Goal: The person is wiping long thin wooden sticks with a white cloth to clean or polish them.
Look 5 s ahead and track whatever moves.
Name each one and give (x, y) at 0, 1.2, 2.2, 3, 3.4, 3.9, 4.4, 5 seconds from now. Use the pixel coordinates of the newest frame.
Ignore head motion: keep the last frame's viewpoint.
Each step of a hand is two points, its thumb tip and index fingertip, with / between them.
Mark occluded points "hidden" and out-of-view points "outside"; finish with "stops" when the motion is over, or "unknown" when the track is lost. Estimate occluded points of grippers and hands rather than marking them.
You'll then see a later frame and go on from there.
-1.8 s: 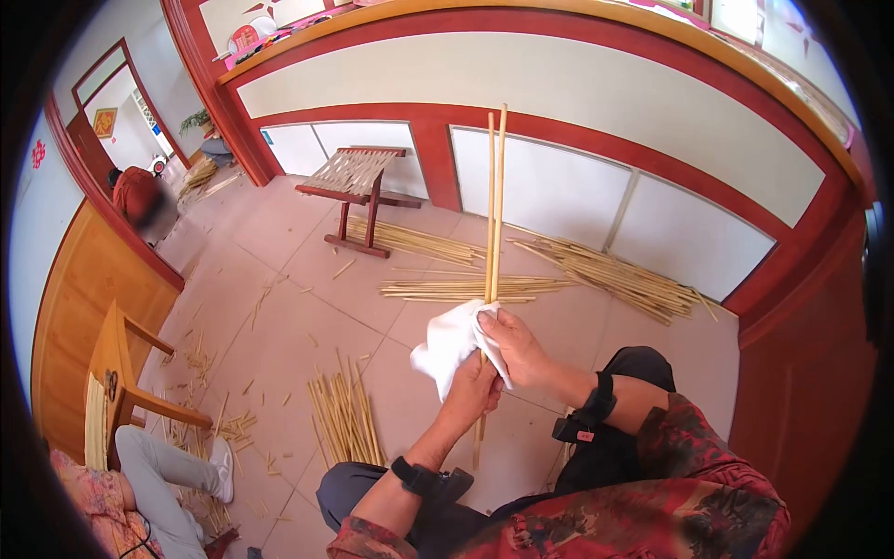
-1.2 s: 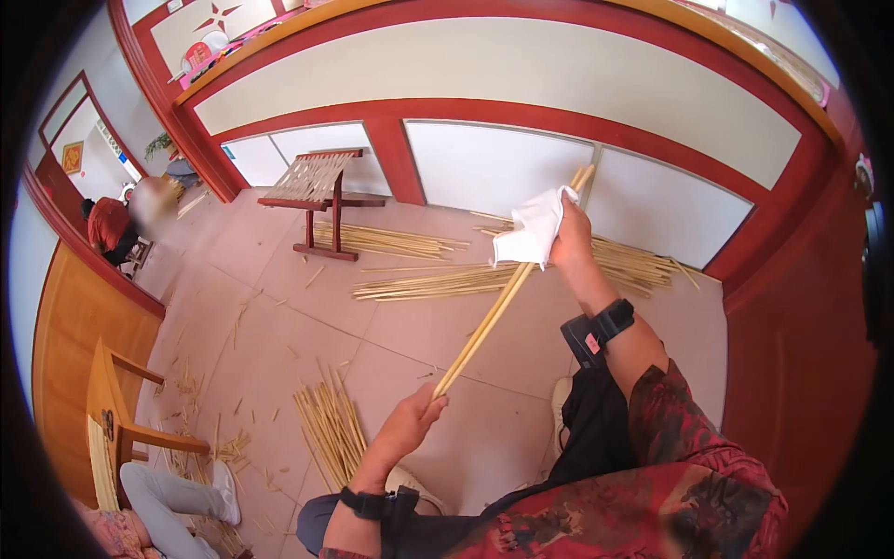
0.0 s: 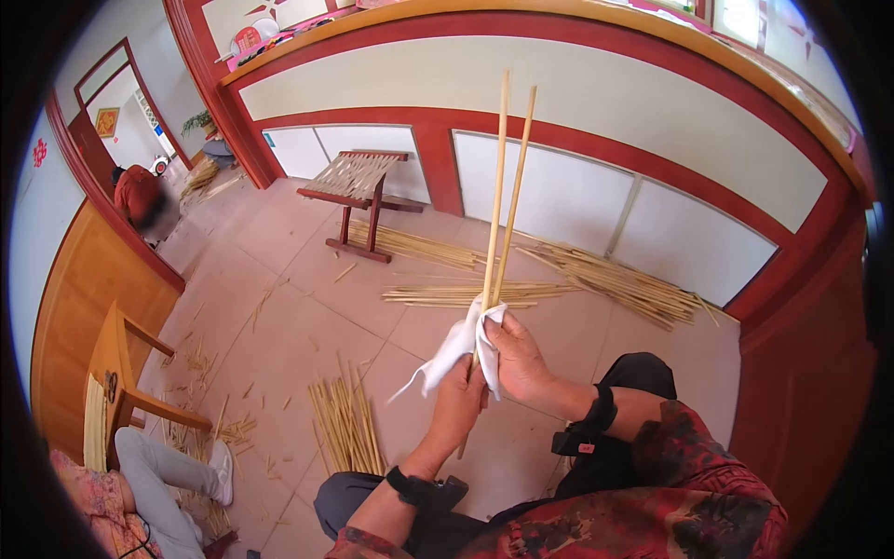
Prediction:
white cloth: (462, 348) (589, 241) (491, 322) (625, 228) (475, 306) (470, 333) (499, 339) (499, 293)
pair of long thin wooden sticks: (493, 273) (449, 286) (522, 272) (446, 295) (503, 294) (462, 358) (404, 380) (362, 278)
left hand: (486, 366)/(489, 373) (425, 386)/(432, 395) (500, 370)/(513, 387) (416, 391)/(425, 401) (490, 388)/(499, 394) (449, 376)/(448, 359) (353, 409)/(349, 409) (359, 365)/(370, 368)
right hand: (491, 321)/(476, 319) (610, 214)/(596, 211) (503, 305)/(493, 308) (646, 213)/(631, 205) (509, 277)/(488, 276) (483, 356)/(481, 352) (508, 334)/(508, 331) (536, 258)/(512, 259)

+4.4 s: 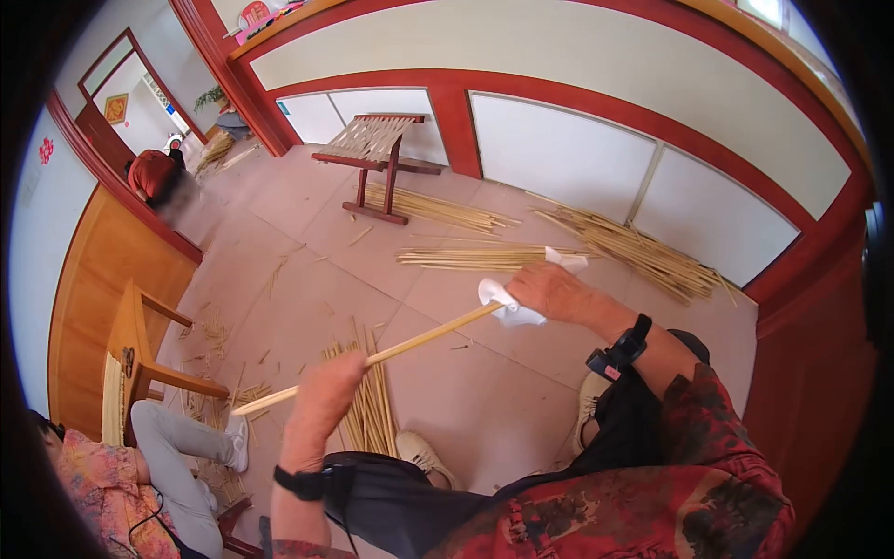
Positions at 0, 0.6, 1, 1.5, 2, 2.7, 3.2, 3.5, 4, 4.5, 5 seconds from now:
white cloth: (511, 303) (510, 254) (495, 286) (505, 279) (482, 300) (627, 203) (486, 273) (524, 262) (492, 313) (591, 209) (573, 240)
pair of long thin wooden sticks: (412, 342) (367, 237) (465, 255) (467, 254) (505, 261) (446, 263) (507, 272) (524, 268) (524, 261) (505, 302) (304, 391)
left hand: (359, 372)/(356, 371) (362, 327)/(375, 330) (472, 317)/(481, 319) (468, 307)/(480, 315) (501, 321)/(504, 334) (418, 338)/(415, 335) (479, 331)/(474, 306) (482, 350)/(488, 355) (504, 347)/(505, 351) (421, 386)/(420, 383) (300, 451)/(295, 451)
right hand: (521, 298)/(520, 295) (550, 219)/(525, 219) (505, 304)/(483, 289) (511, 289)/(495, 276) (502, 280)/(494, 279) (640, 178)/(629, 177) (515, 255)/(500, 255) (545, 227)/(530, 231) (506, 291)/(495, 291) (616, 181)/(600, 176) (588, 200)/(571, 199)

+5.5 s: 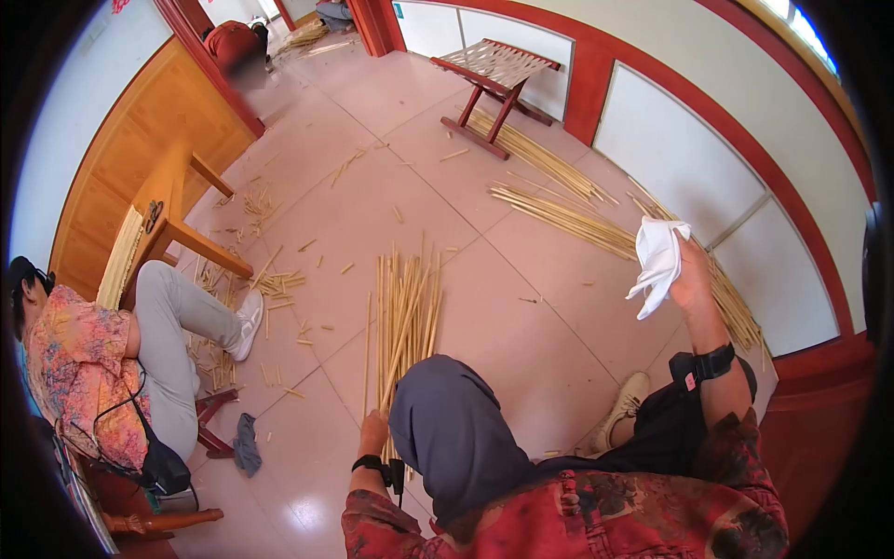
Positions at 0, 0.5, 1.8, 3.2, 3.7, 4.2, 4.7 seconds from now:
white cloth: (657, 261) (662, 266) (611, 286) (711, 256) (683, 255) (619, 293) (600, 283)
pair of long thin wooden sticks: hidden hidden (576, 238) (631, 259) (575, 219) (590, 218) (595, 203)
left hand: (388, 416)/(382, 414) (381, 403)/(376, 402) (592, 328)/(585, 317) (586, 301)/(571, 303) (573, 269)/(567, 273) (605, 264)/(600, 260) (609, 248)/(603, 242)
right hand: (674, 231)/(660, 225) (680, 234)/(668, 231) (613, 261)/(612, 256) (726, 227)/(720, 194) (701, 219)/(703, 202) (652, 255)/(620, 264) (609, 308)/(598, 273)

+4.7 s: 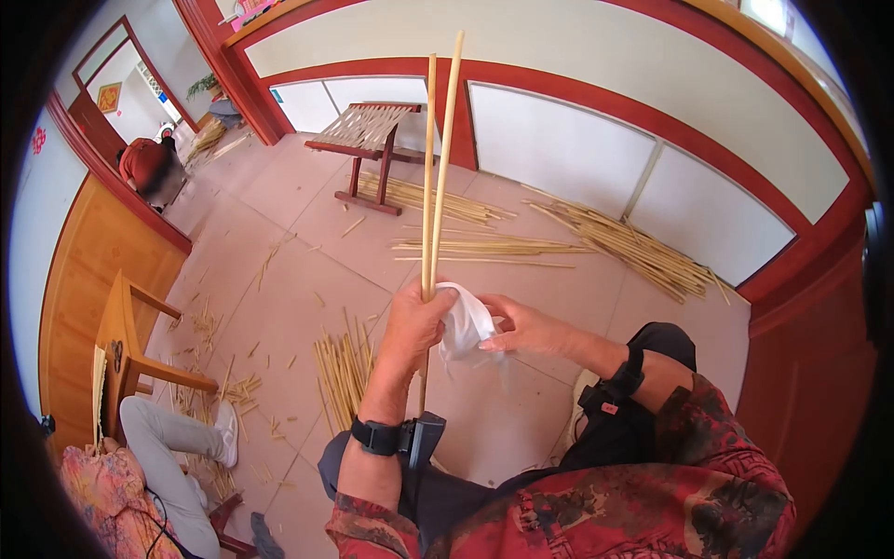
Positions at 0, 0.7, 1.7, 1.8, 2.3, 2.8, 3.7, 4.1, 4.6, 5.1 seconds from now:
white cloth: (467, 321) (459, 320) (506, 309) (509, 314) (509, 293) (610, 212) (490, 322) (533, 261) (600, 221) (523, 274)
pair of long thin wooden sticks: (429, 254) (421, 252) (495, 260) (495, 261) (529, 263) (540, 301) (498, 267) (527, 289) (470, 265) (526, 285)
left hand: (455, 290)/(452, 286) (450, 290)/(446, 286) (499, 310)/(507, 309) (500, 312)/(507, 309) (509, 325)/(517, 334) (485, 362)/(485, 372) (488, 322)/(487, 317) (500, 345)/(499, 354) (444, 343)/(456, 361) (497, 344)/(504, 362)
right hand: (483, 341)/(474, 308) (476, 336)/(474, 327) (499, 298)/(496, 283) (503, 297)/(499, 280) (530, 256)/(514, 258) (631, 182)/(620, 184) (495, 292)/(486, 283) (559, 220)/(549, 222) (621, 184)/(608, 183) (535, 237)/(527, 242)

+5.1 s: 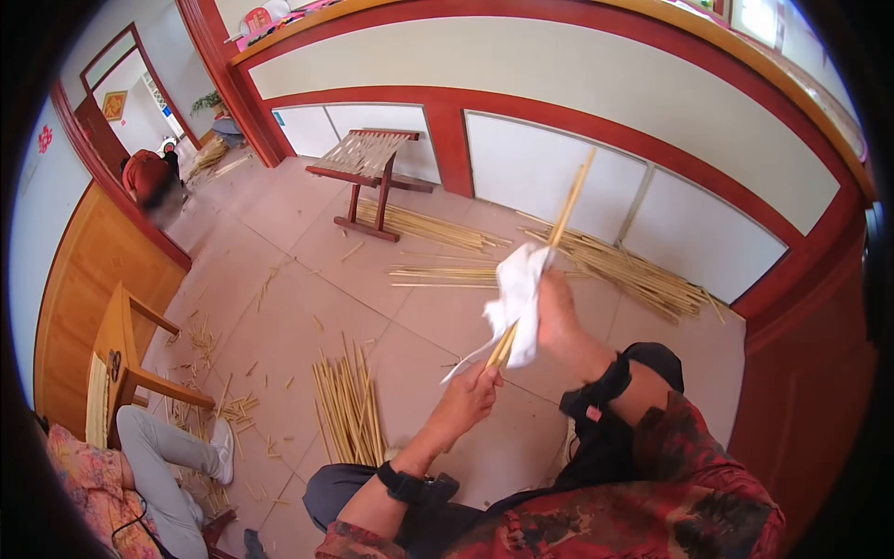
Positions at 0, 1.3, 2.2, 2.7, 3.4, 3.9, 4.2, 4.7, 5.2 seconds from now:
white cloth: (517, 300) (458, 385) (471, 358) (518, 298) (514, 314) (483, 367) (461, 337) (480, 361) (508, 334)
pair of long thin wooden sticks: (520, 310) (429, 349) (363, 332) (492, 286) (457, 310) (435, 306) (417, 273) (430, 276) (459, 295)
left hand: (492, 367)/(499, 385) (409, 318)/(432, 305) (269, 343)/(289, 338) (460, 358)/(477, 360) (473, 360)/(470, 358) (458, 340)/(454, 342) (449, 323)/(441, 326) (441, 329)/(435, 329) (461, 342)/(476, 337)
right hand: (528, 264)/(521, 269) (452, 362)/(450, 366) (471, 334)/(462, 342) (525, 251)/(514, 263) (518, 268)/(502, 282) (490, 312)/(464, 329) (479, 346)/(478, 329) (509, 336)/(500, 350) (516, 305)/(497, 297)

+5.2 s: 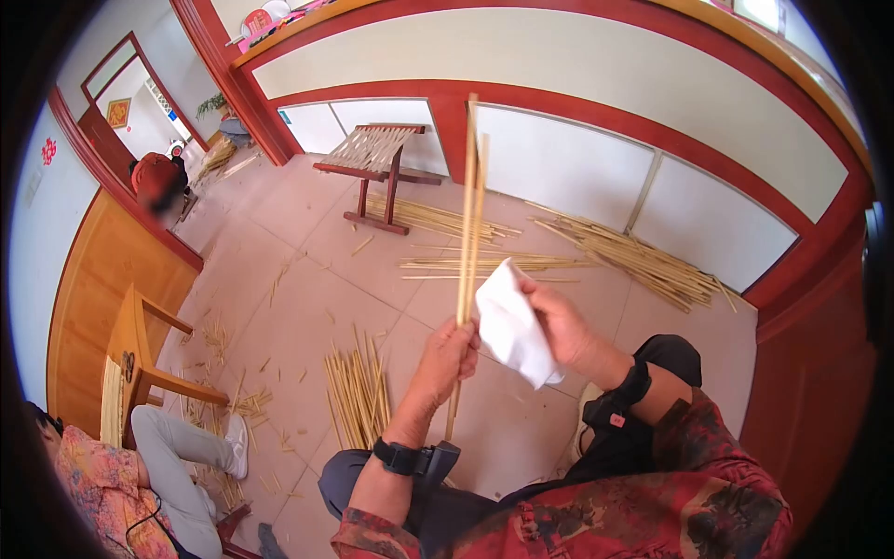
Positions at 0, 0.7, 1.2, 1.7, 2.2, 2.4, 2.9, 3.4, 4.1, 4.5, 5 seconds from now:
white cloth: (514, 324) (493, 335) (589, 218) (548, 265) (480, 325) (512, 295) (582, 245) (545, 305) (532, 347) (551, 324) (528, 288)
pair of long thin wooden sticks: (465, 286) (520, 301) (531, 324) (457, 287) (492, 301) (513, 310) (291, 435) (375, 440) hidden hidden hidden
left hand: (468, 333)/(483, 328) (519, 356)/(527, 358) (497, 381)/(498, 386) (456, 352)/(469, 356) (488, 347)/(497, 353) (503, 350)/(500, 356) (296, 448)/(292, 447) (379, 481)/(376, 480) (301, 410)/(307, 405) (518, 371)/(521, 370) (473, 370)/(468, 365)
right hand: (522, 295)/(502, 287) (505, 308)/(496, 310) (615, 184)/(600, 180) (566, 232)/(550, 233) (502, 299)/(491, 303) (536, 252)/(520, 257) (591, 209)/(578, 204) (546, 268)/(536, 268) (518, 318)/(519, 318) (537, 301)/(537, 297) (510, 280)/(508, 276)

